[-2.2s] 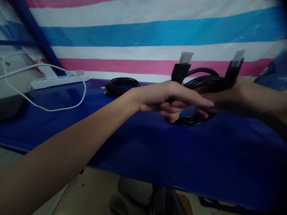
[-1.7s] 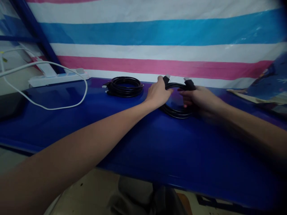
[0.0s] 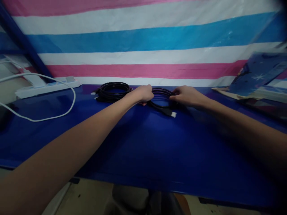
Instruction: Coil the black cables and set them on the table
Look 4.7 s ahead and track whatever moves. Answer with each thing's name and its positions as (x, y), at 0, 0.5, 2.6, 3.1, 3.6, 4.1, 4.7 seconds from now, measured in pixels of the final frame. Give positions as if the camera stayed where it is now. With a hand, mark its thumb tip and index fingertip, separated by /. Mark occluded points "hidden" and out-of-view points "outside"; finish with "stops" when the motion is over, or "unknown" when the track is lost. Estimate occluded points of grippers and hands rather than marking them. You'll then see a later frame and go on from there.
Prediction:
black HDMI cable: (161, 100) (168, 99) (175, 96) (175, 96) (172, 94) (167, 95) (167, 95)
left hand: (151, 99)/(149, 97) (166, 94)/(155, 92) (170, 113)/(181, 99) (167, 102)/(171, 107) (175, 106)/(172, 105) (141, 76)/(143, 77) (122, 91)/(122, 92)
right hand: (171, 97)/(172, 100) (175, 94)/(178, 98) (180, 95)/(174, 92) (174, 89)/(177, 95) (177, 90)/(174, 94) (191, 67)/(183, 73) (180, 51)/(173, 67)

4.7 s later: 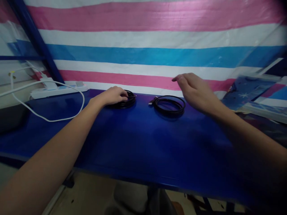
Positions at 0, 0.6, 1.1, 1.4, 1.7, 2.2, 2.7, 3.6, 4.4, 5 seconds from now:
black HDMI cable: (125, 97) (143, 99) (154, 104) (154, 102) (156, 99) (157, 96) (154, 94) (151, 92) (160, 87) (160, 91)
left hand: (128, 100)/(127, 101) (170, 115)/(166, 111) (153, 96)/(160, 84) (140, 91)/(145, 88) (148, 95)/(151, 84) (155, 76)/(154, 91) (153, 71)/(137, 80) (152, 82)/(147, 93) (153, 69)/(161, 88) (160, 80)/(164, 87)
right hand: (177, 76)/(172, 85) (162, 92)/(160, 92) (166, 86)/(164, 89) (170, 82)/(169, 88) (175, 77)/(172, 85) (184, 75)/(177, 84) (172, 83)/(166, 88) (148, 106)/(146, 84) (151, 98)/(143, 85) (167, 81)/(156, 94)

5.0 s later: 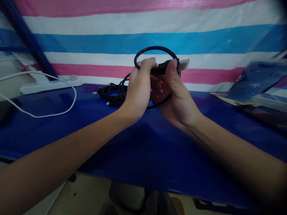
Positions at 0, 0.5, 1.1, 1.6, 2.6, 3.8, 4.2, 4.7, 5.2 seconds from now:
black HDMI cable: (155, 75) (159, 87) (164, 90) (151, 108) (154, 108) (167, 84) (163, 91) (167, 104) (181, 92)
left hand: (155, 61)/(161, 72) (178, 78)/(178, 91) (172, 81)/(167, 83) (156, 89)/(167, 87) (154, 85)/(165, 78) (141, 64)/(144, 72) (153, 65)/(166, 82) (197, 108)/(189, 123) (190, 68)/(180, 102)
right hand: (162, 59)/(150, 78) (178, 46)/(154, 78) (173, 54)/(174, 85) (147, 88)/(159, 102) (154, 84)/(161, 87) (175, 68)/(177, 67) (159, 84)/(160, 75) (157, 88)/(157, 91) (166, 72)/(162, 70)

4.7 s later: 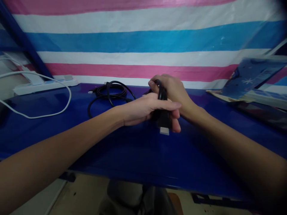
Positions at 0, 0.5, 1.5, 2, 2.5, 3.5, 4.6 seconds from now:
black HDMI cable: (161, 102) (173, 89) (181, 117) (174, 124) (196, 90) (189, 82) (149, 112)
left hand: (187, 104)/(179, 119) (178, 65)/(170, 99) (173, 106)/(154, 117) (197, 112)/(171, 113) (157, 60)/(167, 53) (186, 117)/(181, 126) (156, 85)/(161, 58)
right hand: (151, 86)/(151, 89) (159, 70)/(155, 68) (158, 86)/(146, 49) unknown

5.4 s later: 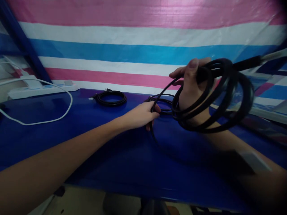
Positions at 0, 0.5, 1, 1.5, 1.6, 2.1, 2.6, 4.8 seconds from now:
black HDMI cable: (213, 96) (177, 96) (197, 83) (160, 95) (158, 94) (167, 90) (159, 101) (173, 88)
left hand: (160, 113)/(161, 111) (172, 127)/(176, 109) (159, 125)/(176, 106) (156, 96)/(147, 97) (152, 92)/(144, 93) (151, 89)/(153, 92) (174, 96)/(174, 88) (202, 115)/(181, 120)
right hand: (189, 57)/(182, 68) (185, 83)/(177, 78) (194, 88)/(193, 80) (171, 86)/(164, 84) (165, 87)/(161, 88) (169, 86)/(170, 85) (157, 93)/(158, 96) unknown

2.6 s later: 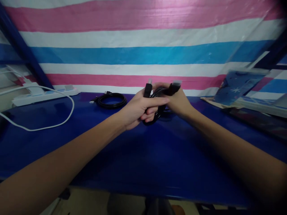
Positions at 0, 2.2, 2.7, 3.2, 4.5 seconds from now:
black HDMI cable: (158, 103) (170, 90) (154, 98) (163, 99) (167, 102)
left hand: (171, 98)/(171, 90) (198, 115)/(179, 120) (152, 90)/(138, 98) (171, 100)/(147, 104) (154, 109)/(162, 110)

